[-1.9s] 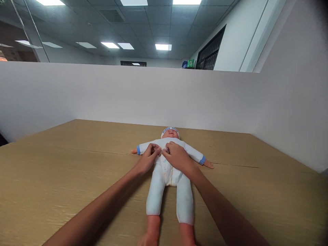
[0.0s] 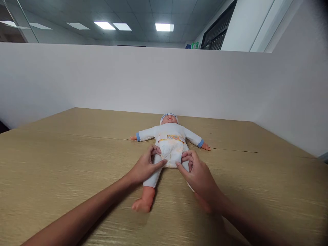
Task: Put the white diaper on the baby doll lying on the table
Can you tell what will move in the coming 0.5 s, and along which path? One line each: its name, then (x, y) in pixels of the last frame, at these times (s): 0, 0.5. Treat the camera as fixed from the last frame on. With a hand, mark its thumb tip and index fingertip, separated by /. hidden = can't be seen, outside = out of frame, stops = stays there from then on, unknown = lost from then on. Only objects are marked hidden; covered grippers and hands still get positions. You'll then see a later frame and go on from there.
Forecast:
left hand: (167, 160)/(160, 155) (168, 154)/(167, 159)

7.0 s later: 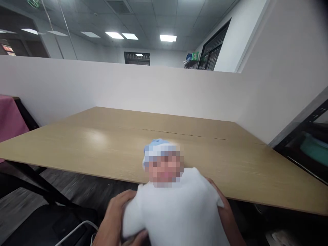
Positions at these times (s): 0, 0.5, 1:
baby doll in white outfit: (179, 219) (180, 194) (174, 161)
right hand: (203, 195)/(196, 180) (205, 179)/(205, 177) (195, 157)/(196, 157)

